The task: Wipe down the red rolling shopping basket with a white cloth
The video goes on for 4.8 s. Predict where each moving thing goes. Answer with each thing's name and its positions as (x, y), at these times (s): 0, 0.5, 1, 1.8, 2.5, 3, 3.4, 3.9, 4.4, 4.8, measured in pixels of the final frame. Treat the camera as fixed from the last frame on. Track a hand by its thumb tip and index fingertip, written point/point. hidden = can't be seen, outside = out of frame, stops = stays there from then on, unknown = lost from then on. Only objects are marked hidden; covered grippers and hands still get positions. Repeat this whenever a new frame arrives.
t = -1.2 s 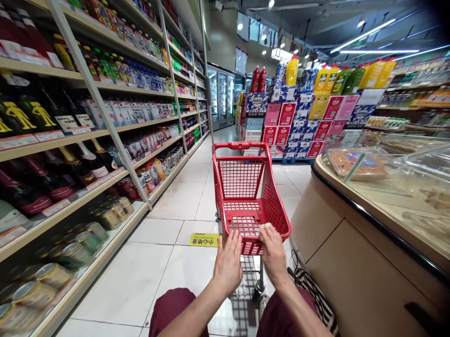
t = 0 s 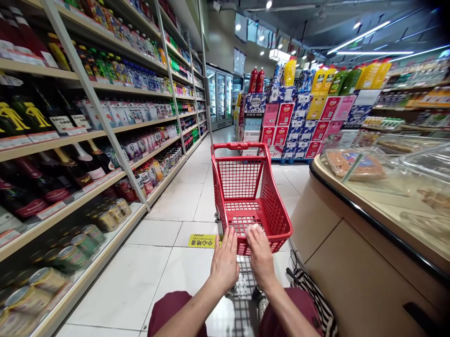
red rolling shopping basket: (247, 201) (248, 200) (248, 200) (231, 202) (222, 214) (218, 218) (220, 217) (222, 215) (220, 216) (217, 216)
white cloth: (253, 228) (256, 227) (282, 229) (265, 234) (260, 232) (280, 232) (249, 224) (265, 222) (247, 222) (220, 219)
left hand: (233, 261)/(237, 234) (232, 256)/(239, 232) (232, 254)/(238, 231) (236, 245)/(241, 222) (234, 250)/(235, 222) (219, 251)/(218, 223) (214, 244)/(215, 217) (208, 240)/(208, 216) (187, 238)/(189, 212) (171, 236)/(173, 211)
right hand: (263, 244)/(256, 229) (261, 243)/(254, 229) (280, 240)/(276, 224) (273, 239)/(263, 229) (263, 244)/(256, 228) (287, 238)/(278, 227) (258, 233)/(252, 219) (261, 227)/(257, 215) (244, 228)/(240, 215) (220, 226)/(216, 212)

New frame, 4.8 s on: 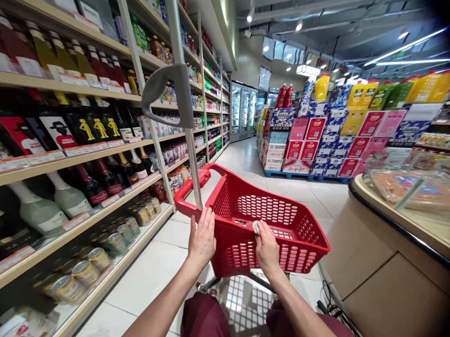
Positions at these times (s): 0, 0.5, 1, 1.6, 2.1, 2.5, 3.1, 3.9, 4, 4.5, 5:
white cloth: (257, 227) (250, 225) (276, 231) (283, 231) (318, 240) (324, 247) (286, 261) (249, 233) (248, 244) (224, 245) (203, 220)
left hand: (213, 235)/(215, 213) (205, 233)/(209, 210) (217, 237)/(221, 214) (248, 244)/(251, 224) (262, 253)/(268, 233) (262, 259)/(268, 237) (249, 263)/(256, 242) (225, 261)/(229, 238) (222, 262)/(226, 239) (201, 259)/(203, 234) (194, 254)/(193, 231)
right hand: (256, 233)/(252, 220) (245, 231)/(240, 217) (270, 238)/(263, 223) (299, 248)/(289, 232) (314, 254)/(309, 240) (319, 267)/(313, 255) (289, 263)/(280, 253) (254, 253)/(246, 244) (250, 255)/(241, 246) (226, 246)/(216, 240) (208, 240)/(200, 233)

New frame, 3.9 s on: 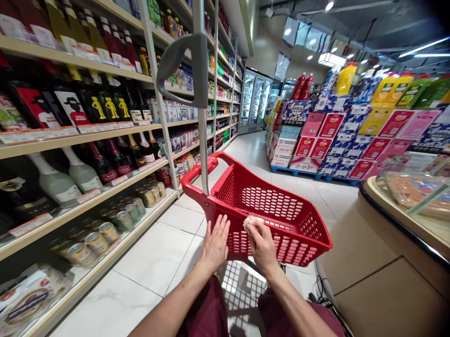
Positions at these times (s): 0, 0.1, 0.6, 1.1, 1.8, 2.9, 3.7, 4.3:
white cloth: (250, 223) (248, 233) (225, 231) (206, 205) (255, 224) (307, 250) (313, 232) (318, 245)
left hand: (225, 246)/(230, 225) (221, 246)/(227, 226) (201, 241)/(205, 219) (195, 237)/(196, 215) (226, 239)/(231, 218) (270, 248)/(277, 228) (257, 235)/(262, 217) (258, 236)/(261, 218)
right hand: (253, 241)/(246, 232) (249, 243)/(241, 234) (227, 232)/(218, 225) (210, 224)/(203, 217) (256, 241)/(251, 232) (312, 260)/(305, 251) (317, 238)/(309, 228) (313, 247)/(313, 234)

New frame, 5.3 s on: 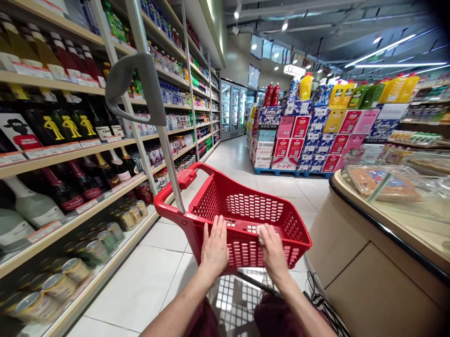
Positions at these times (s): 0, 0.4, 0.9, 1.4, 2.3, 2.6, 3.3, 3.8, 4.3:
white cloth: (261, 231) (229, 225) (220, 224) (210, 224) (272, 232) (281, 234) (292, 239) (254, 230) (255, 230)
left hand: (227, 245)/(228, 223) (216, 243)/(218, 221) (180, 234)/(183, 212) (200, 238)/(203, 216) (244, 250)/(248, 229) (245, 251)/(250, 230) (238, 250)/(241, 229) (234, 250)/(238, 229) (221, 246)/(225, 224)
right hand: (269, 245)/(262, 228) (242, 241)/(233, 223) (192, 224)/(187, 211) (222, 233)/(213, 218) (288, 247)/(279, 230) (290, 248)/(284, 230) (290, 248)/(286, 230) (268, 246)/(261, 229) (266, 245)/(258, 227)

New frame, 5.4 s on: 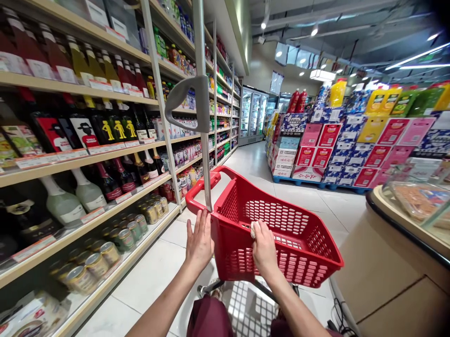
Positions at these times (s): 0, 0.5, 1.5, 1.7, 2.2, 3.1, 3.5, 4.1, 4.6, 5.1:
white cloth: (255, 228) (273, 234) (328, 253) (306, 246) (288, 241) (233, 223) (214, 212) (297, 243) (325, 250) (293, 238)
left hand: (207, 238)/(210, 214) (234, 243)/(239, 221) (277, 259)/(283, 239) (279, 260)/(285, 240) (261, 252)/(265, 232) (216, 237)/(218, 215) (208, 233)/(212, 212) (240, 243)/(243, 222) (266, 254)/(272, 233) (271, 255)/(277, 234)
right hand: (253, 237)/(245, 220) (277, 249)/(270, 228) (327, 266)/(321, 245) (320, 265)/(312, 244) (302, 257)/(293, 238) (243, 238)/(235, 220) (220, 224)/(216, 212) (301, 254)/(293, 235) (324, 262)/(318, 243) (298, 251)/(293, 237)

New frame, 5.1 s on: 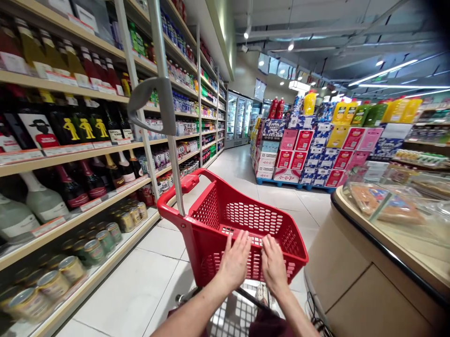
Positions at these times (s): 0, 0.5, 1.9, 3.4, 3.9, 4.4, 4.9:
red rolling shopping basket: (236, 230) (241, 230) (250, 231) (257, 232) (258, 236) (264, 227) (260, 216)
white cloth: (266, 241) (227, 240) (193, 213) (223, 240) (243, 259) (252, 216) (263, 216)
left hand: (244, 259)/(250, 238) (226, 239)/(232, 235) (190, 220)/(198, 219) (220, 234)/(227, 233) (245, 265)/(255, 256) (249, 219)/(255, 214) (250, 224)/(254, 198)
right hand: (270, 253)/(266, 239) (275, 261)/(273, 248) (280, 251)/(278, 253) (247, 228)/(239, 229) (268, 246)/(266, 232) (303, 235)/(300, 221) (272, 221)/(268, 209)

